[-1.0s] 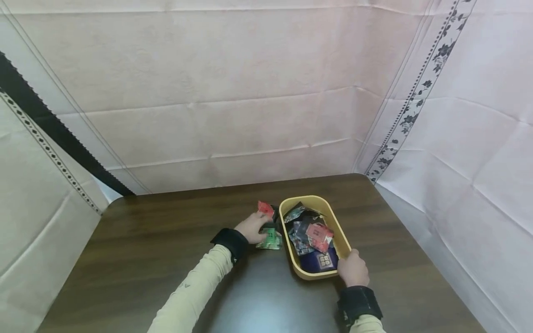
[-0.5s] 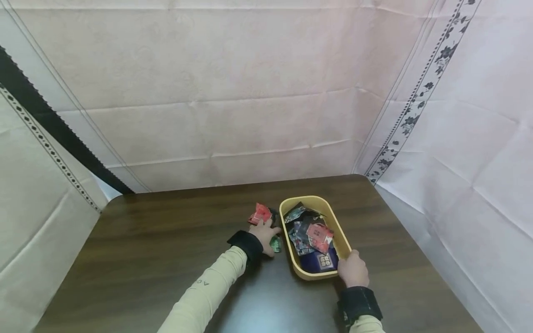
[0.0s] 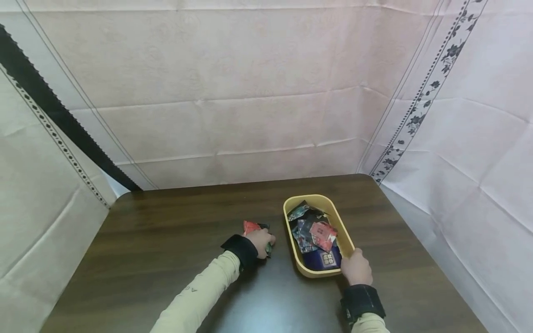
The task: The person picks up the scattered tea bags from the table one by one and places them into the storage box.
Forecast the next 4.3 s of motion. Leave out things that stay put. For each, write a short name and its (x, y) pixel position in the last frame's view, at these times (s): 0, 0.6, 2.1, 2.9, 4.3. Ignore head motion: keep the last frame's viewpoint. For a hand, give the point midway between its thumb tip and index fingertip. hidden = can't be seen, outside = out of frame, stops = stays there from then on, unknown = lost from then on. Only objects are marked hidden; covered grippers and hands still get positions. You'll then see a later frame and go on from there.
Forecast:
green tea bag: (267, 248) (297, 227) (323, 231) stops
left hand: (266, 251) (298, 230) (264, 236) (263, 238) (295, 206)

